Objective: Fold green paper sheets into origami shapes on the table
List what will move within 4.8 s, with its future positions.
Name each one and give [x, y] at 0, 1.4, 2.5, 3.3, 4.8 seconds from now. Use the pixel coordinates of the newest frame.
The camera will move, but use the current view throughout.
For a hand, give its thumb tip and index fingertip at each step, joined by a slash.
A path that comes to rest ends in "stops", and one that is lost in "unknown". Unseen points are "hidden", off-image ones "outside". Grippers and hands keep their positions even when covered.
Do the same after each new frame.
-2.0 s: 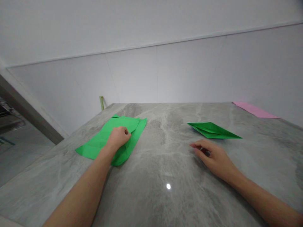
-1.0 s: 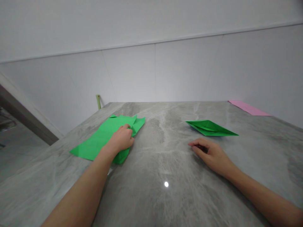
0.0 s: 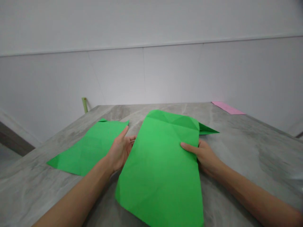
green paper sheet: [163, 161] [170, 161] [165, 175] [164, 166] [175, 176]
left hand: [140, 131]/[150, 142] [162, 170]/[160, 153] [152, 170]/[159, 155] [155, 147]/[155, 149] [161, 155]/[154, 136]
right hand: [181, 144]/[177, 141] [185, 147]/[182, 133] [169, 177]/[161, 157] [173, 153]/[181, 133] [174, 152]/[175, 145]

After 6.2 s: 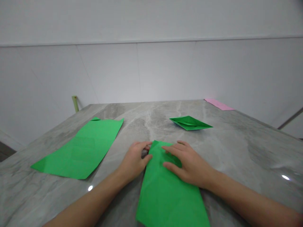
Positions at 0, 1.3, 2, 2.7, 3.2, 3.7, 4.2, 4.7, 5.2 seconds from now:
green paper sheet: [169, 180] [180, 189] [183, 181] [184, 181] [167, 156] [167, 161] [166, 161] [170, 164] [171, 163]
left hand: [150, 156]/[153, 143] [170, 161]/[169, 149] [177, 183]/[176, 180] [170, 190]/[172, 149] [161, 167]/[157, 144] [159, 171]/[157, 149] [153, 183]/[151, 145] [157, 199]/[160, 153] [152, 178]/[151, 146]
right hand: [165, 165]/[161, 150] [168, 151]/[171, 156] [179, 135]/[181, 139] [178, 133]/[180, 137] [160, 175]/[155, 148] [159, 185]/[153, 154] [162, 196]/[152, 160] [169, 205]/[153, 160] [170, 213]/[151, 170]

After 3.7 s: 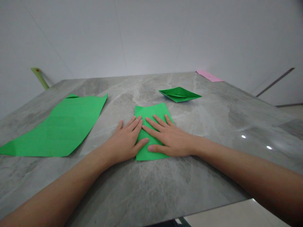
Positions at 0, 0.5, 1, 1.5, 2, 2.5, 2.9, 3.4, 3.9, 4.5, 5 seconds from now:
left hand: [148, 140]/[145, 122] [141, 152]/[139, 118] [146, 163]/[149, 125] [140, 147]/[140, 119] [143, 151]/[140, 120] unknown
right hand: [147, 152]/[141, 126] [150, 160]/[140, 131] [157, 166]/[141, 132] [157, 172]/[139, 140] [156, 172]/[138, 139] unknown

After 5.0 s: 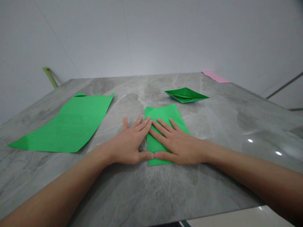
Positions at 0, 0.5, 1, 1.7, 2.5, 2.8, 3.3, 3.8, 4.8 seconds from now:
green paper sheet: [165, 132] [168, 145] [168, 145] [165, 145] [155, 143] [148, 146] [149, 146] [149, 146] [146, 139]
left hand: [154, 157]/[153, 122] [152, 147]/[146, 118] [159, 164]/[152, 125] [147, 157]/[146, 121] [160, 161]/[164, 133] [150, 162]/[158, 137] [161, 154]/[166, 132] [161, 156]/[165, 132] [147, 130]/[147, 119]
right hand: [153, 159]/[146, 127] [155, 183]/[146, 145] [155, 167]/[149, 138] [160, 132]/[159, 114] [165, 124]/[167, 108] [169, 119]/[173, 106] [167, 124]/[172, 104] [166, 153]/[163, 111] [157, 160]/[149, 126]

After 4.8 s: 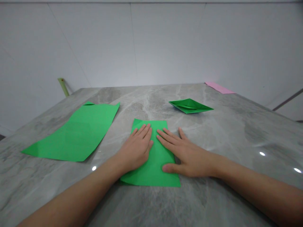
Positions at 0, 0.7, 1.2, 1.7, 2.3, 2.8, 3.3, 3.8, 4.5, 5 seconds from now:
green paper sheet: [151, 150] [162, 143] [161, 143] [149, 148] [161, 154] [168, 156] [157, 154] [161, 169] [148, 151] [149, 153]
left hand: [152, 140]/[151, 128] [160, 164]/[162, 138] [160, 179]/[163, 139] [159, 134]/[161, 133] [153, 141]/[155, 120] [191, 210]/[208, 194] [161, 146]/[160, 132] [170, 171]/[170, 141] [155, 140]/[148, 124] [155, 142]/[153, 127]
right hand: [162, 173]/[154, 136] [171, 148]/[167, 126] [180, 122]/[176, 108] [171, 152]/[158, 129] [173, 127]/[173, 118] [173, 128]/[170, 124] [170, 131]/[170, 131] [168, 136]/[168, 136] [168, 151]/[179, 158] [167, 146]/[157, 129]

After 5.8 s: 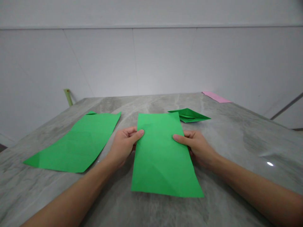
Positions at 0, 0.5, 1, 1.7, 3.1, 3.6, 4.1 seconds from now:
green paper sheet: [162, 151] [158, 143] [162, 140] [153, 152] [156, 157] [161, 166] [161, 163]
left hand: [148, 133]/[147, 137] [150, 137]/[148, 138] [148, 137]/[151, 140] [135, 126]/[139, 124] [155, 157]/[156, 141] [165, 180]/[176, 175] [167, 171]/[161, 144]
right hand: [172, 137]/[174, 144] [169, 142]/[176, 151] [173, 140]/[171, 143] [174, 149]/[161, 146] [168, 169]/[154, 170] [166, 151]/[155, 142] [165, 147]/[164, 134]

